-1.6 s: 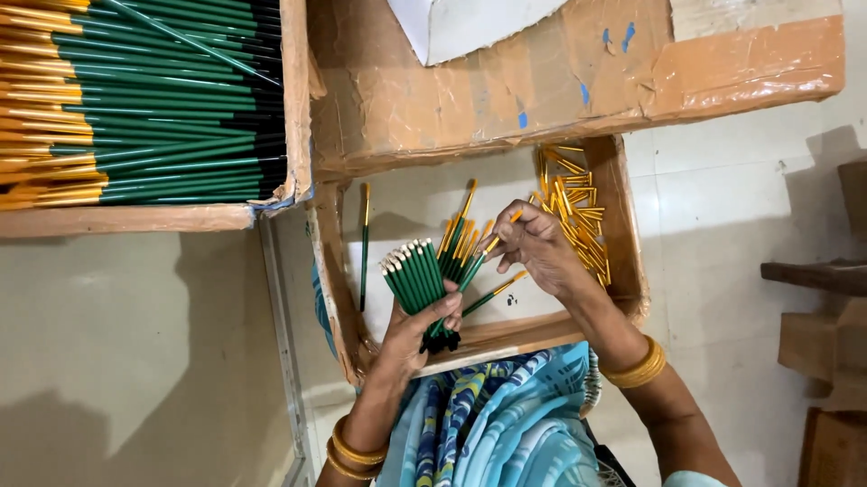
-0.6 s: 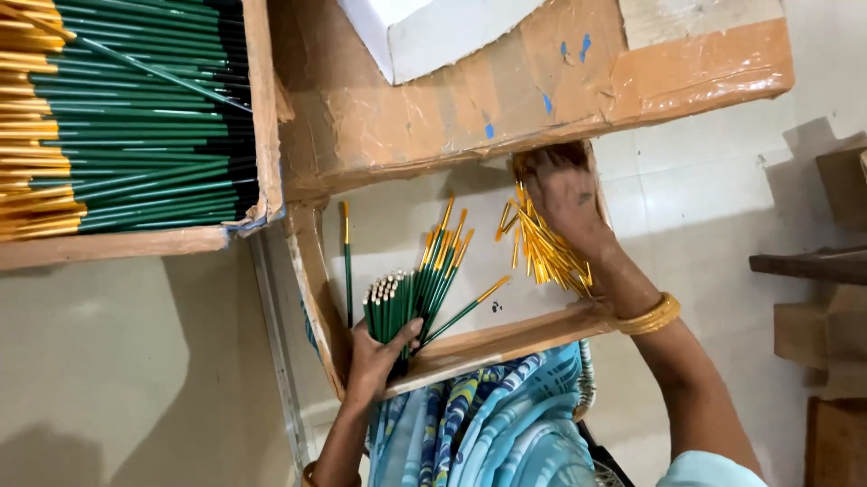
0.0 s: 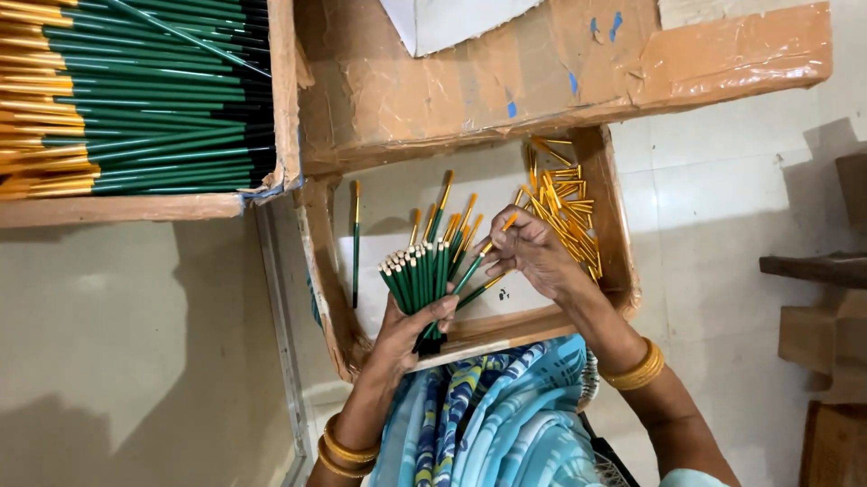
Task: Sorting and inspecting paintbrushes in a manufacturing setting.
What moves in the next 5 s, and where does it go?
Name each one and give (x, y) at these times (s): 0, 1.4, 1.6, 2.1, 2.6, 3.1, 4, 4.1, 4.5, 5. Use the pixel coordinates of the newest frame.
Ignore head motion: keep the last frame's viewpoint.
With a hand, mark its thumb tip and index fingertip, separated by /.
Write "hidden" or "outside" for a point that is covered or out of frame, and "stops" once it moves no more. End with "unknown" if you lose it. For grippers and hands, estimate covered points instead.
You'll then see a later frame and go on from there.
bundle of green brush handles: (419, 284) (430, 289) (396, 299) (394, 284) (426, 276) (403, 287) (421, 286) (432, 295) (400, 287) (404, 289)
left hand: (451, 301)/(448, 287) (434, 299)/(424, 280) (420, 300)/(407, 287) (424, 296)/(420, 288) (454, 291)/(456, 279) (432, 297)/(427, 292) (456, 291)/(451, 285) (452, 303)/(447, 289) (425, 298)/(422, 295) (434, 299)/(433, 287)
right hand: (501, 233)/(498, 235) (462, 270)/(457, 276) (521, 187)/(523, 179) (530, 158)/(543, 168) (504, 223)/(498, 227) (521, 171)/(525, 177) (489, 237)/(485, 242) (484, 243)/(481, 251) (529, 212)/(516, 190) (491, 230)/(487, 225)

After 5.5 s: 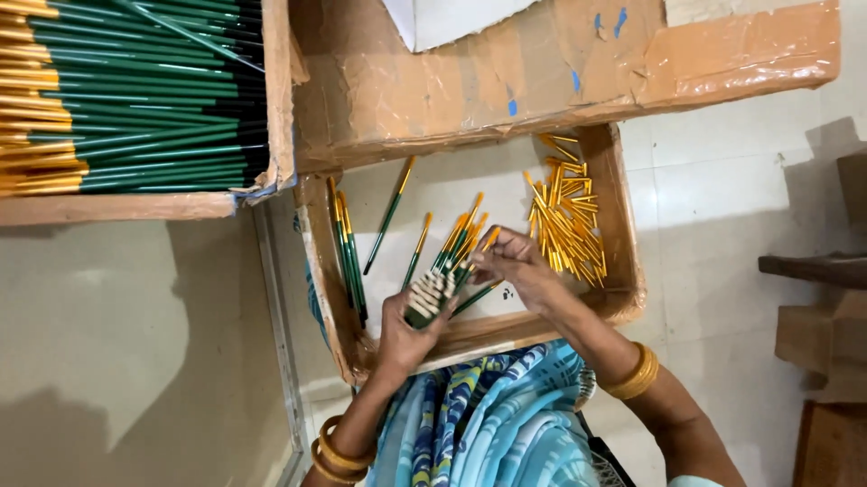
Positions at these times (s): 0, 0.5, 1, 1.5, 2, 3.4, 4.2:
bundle of green brush handles: (427, 300) (403, 300) (408, 287) (419, 289) (409, 298) (415, 302) (421, 288)
green paintbrush with gold tip: hidden hidden (540, 209) (473, 269) hidden hidden hidden
left hand: (452, 305)/(445, 290) (428, 309)/(421, 306) (439, 299)/(438, 288) (457, 298)/(455, 293) (434, 308)/(423, 287) (437, 304)/(426, 292) (450, 301)/(453, 287)
right hand: (478, 257)/(477, 257) (540, 197)/(547, 202) (526, 214)/(525, 212) (488, 250)/(486, 253) (537, 184)/(535, 171) (501, 226)/(507, 223) (505, 235)/(498, 237)

